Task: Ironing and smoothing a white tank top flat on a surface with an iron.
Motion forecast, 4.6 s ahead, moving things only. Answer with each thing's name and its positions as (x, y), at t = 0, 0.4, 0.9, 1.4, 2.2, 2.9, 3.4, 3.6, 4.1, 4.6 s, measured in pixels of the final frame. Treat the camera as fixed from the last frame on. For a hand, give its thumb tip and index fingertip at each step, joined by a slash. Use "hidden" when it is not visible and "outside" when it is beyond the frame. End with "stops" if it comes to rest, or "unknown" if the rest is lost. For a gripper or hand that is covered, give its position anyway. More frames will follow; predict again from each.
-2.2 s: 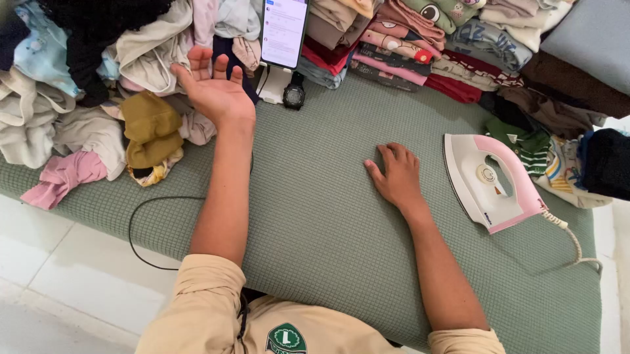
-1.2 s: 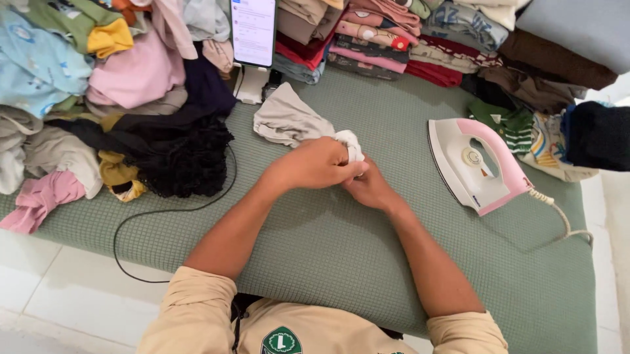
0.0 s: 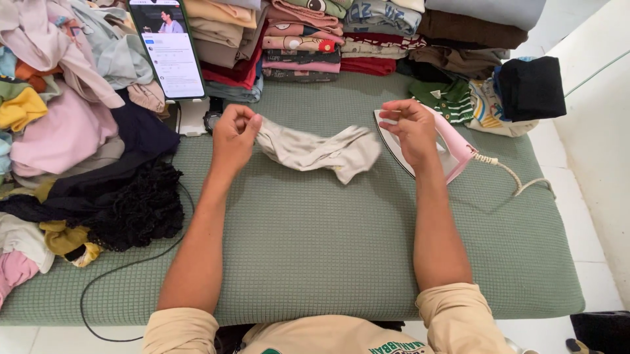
white unicorn-print underwear: (320, 150) (309, 150) (330, 146) (334, 119) (340, 208) (326, 152) (323, 149) stops
left hand: (258, 116)/(255, 117) (261, 122)/(269, 125) (260, 127)/(272, 121) (262, 97)/(256, 90) (263, 160)/(266, 151) (273, 120)/(269, 98) (336, 207)/(323, 196) (330, 185)/(320, 183) (321, 169)/(329, 130) (323, 166)/(331, 149)
right hand: (396, 127)/(390, 107) (345, 154)/(345, 148) (396, 122)/(391, 116) (420, 102)/(425, 96) (434, 155)/(435, 147) (375, 122)/(389, 94) (352, 184)/(367, 184) (340, 176)/(352, 174) (328, 165)/(342, 145) (348, 175)/(346, 160)

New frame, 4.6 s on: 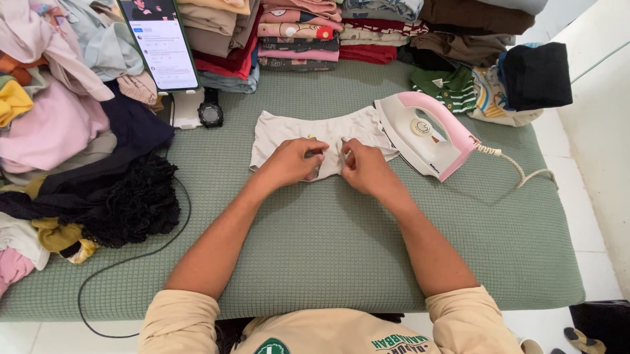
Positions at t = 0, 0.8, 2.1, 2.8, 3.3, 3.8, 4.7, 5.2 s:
white unicorn-print underwear: (325, 140) (324, 141) (322, 142) (325, 142) (319, 134) (321, 142) (321, 145) (335, 154)
left hand: (321, 160)/(330, 142) (317, 158)/(316, 156) (321, 178)/(317, 163) (320, 156)/(322, 144) (324, 159)/(324, 133) (316, 157)/(308, 126) (277, 119)/(276, 108) (306, 128)/(298, 85)
right hand: (347, 168)/(346, 153) (332, 175)/(345, 168) (344, 172)/(351, 158) (340, 160)/(340, 146) (325, 168)/(325, 138) (326, 173)/(338, 137) (361, 151)/(365, 136) (334, 129)/(328, 125)

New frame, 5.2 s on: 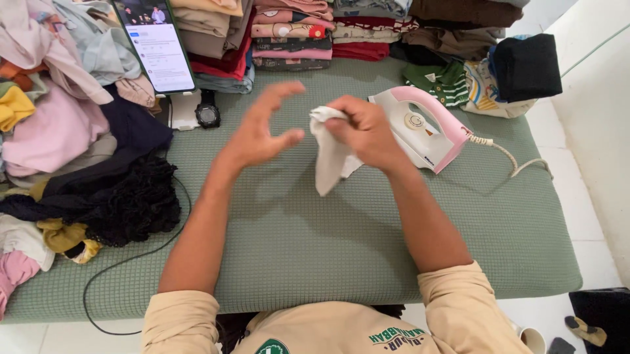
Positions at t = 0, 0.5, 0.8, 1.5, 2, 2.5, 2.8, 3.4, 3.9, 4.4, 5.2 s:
white unicorn-print underwear: (330, 148) (348, 127) (271, 148) (28, 135) (28, 135) (28, 135) (28, 135) (28, 135) (28, 135) outside (50, 68)
white tank top: (24, 240) (24, 240) (24, 240) (24, 240) outside (68, 144) (196, 119) (280, 85) (287, 149) stops
pink garment: (15, 272) (15, 272) (15, 272) (15, 272) (15, 272) (119, 225) (185, 174) (183, 141) (40, 94) (129, 125) (110, 102)
left hand: (300, 122)/(291, 79) (287, 120)/(288, 117) (308, 124)/(309, 113) (17, 227)/outside outside outside (151, 88)/(146, 74) (141, 142)/(144, 121) (157, 147)/(103, 103) outside (83, 119)/(89, 109)
right hand: (329, 123)/(323, 119) (436, 71)/(429, 74) (295, 137)/(292, 111) (147, 167)/(117, 140) (171, 194)/(151, 175) (163, 172)/(142, 112) (206, 145)/(197, 102) (284, 133)/(280, 107) (305, 134)/(301, 116) (296, 160)/(282, 139) (295, 162)/(280, 139)

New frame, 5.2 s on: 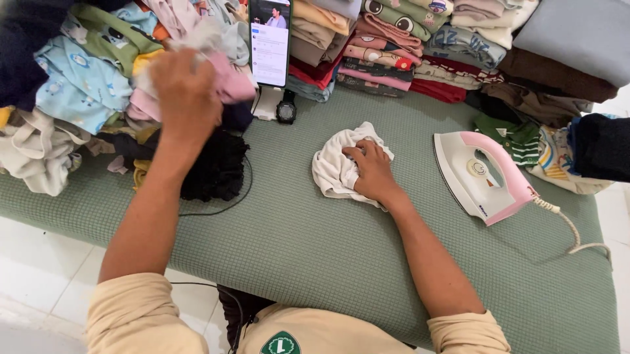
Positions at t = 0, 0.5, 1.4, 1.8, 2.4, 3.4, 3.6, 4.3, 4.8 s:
white unicorn-print underwear: (197, 41) (69, 29) hidden hidden hidden hidden hidden hidden hidden
white tank top: (348, 163) (349, 164) (443, 200) (412, 346) (416, 238) (414, 243) (405, 228) (380, 191) (398, 185)
pink garment: (224, 79) (147, 36) (217, 114) stops
left hand: (199, 87)/(207, 80) (130, 57)/(122, 20) (376, 209)/(398, 181) (321, 324)/(345, 327) (415, 211)/(416, 194) (408, 172)/(405, 169) (385, 136)/(380, 144) (341, 99)/(328, 107) (360, 142)/(355, 133)
right hand: (351, 175)/(344, 150) (353, 175)/(346, 151) (416, 149)/(409, 136) (453, 159)/(451, 131) (476, 141)/(485, 124) (441, 259)/(446, 226) (478, 225)/(476, 220) (430, 228)/(426, 225) (464, 184)/(478, 179)

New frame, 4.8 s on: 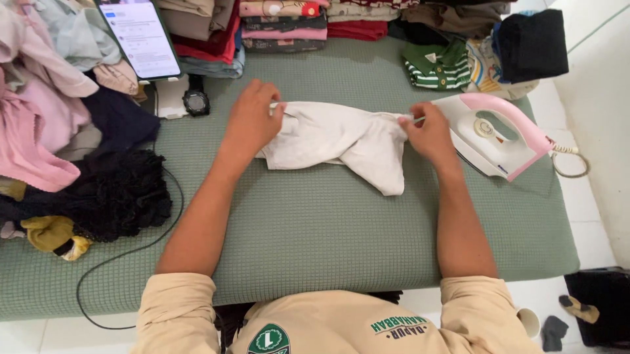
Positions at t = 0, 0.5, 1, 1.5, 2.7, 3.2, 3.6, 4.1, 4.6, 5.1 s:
white tank top: (340, 141) (345, 140) (345, 118) (363, 15) (342, 153) (342, 144) (360, 222) (352, 184) (343, 86) (347, 165)
left hand: (283, 108)/(275, 100) (324, 126)/(313, 109) (308, 79)/(307, 64) outside (267, 155)/(253, 151) (294, 199)/(294, 188) (252, 276)/(254, 254) (270, 106)/(269, 101) (271, 137)/(286, 129) (300, 113)/(301, 110)
right hand: (401, 119)/(412, 110) (395, 132)/(411, 123) (420, 84)/(419, 74) outside (408, 169)/(416, 164) (415, 200)/(415, 183) (547, 256)/(547, 261) (480, 92)/(486, 100) (453, 153)/(452, 147) (409, 132)/(405, 123)

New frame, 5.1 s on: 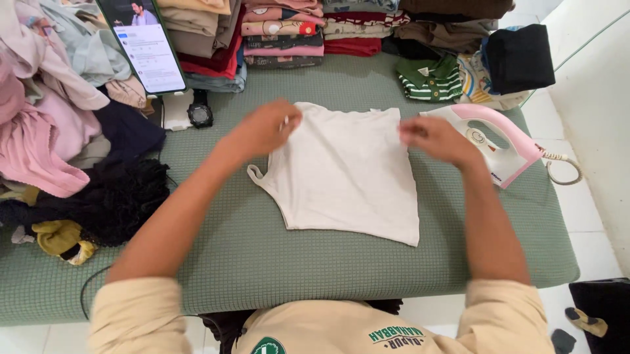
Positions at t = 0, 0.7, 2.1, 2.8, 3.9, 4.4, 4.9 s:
left hand: (297, 122)/(298, 119) (302, 111)/(291, 104) (241, 131)/(239, 125) (246, 173)/(256, 157) (325, 124)/(318, 103) (323, 190)/(321, 158) (256, 129)/(258, 114)
right hand: (403, 140)/(400, 131) (392, 103)/(402, 101) (387, 107)/(393, 100) (387, 107)/(393, 101) (350, 138)/(362, 115) (337, 192)/(345, 158) (372, 224)/(380, 190)

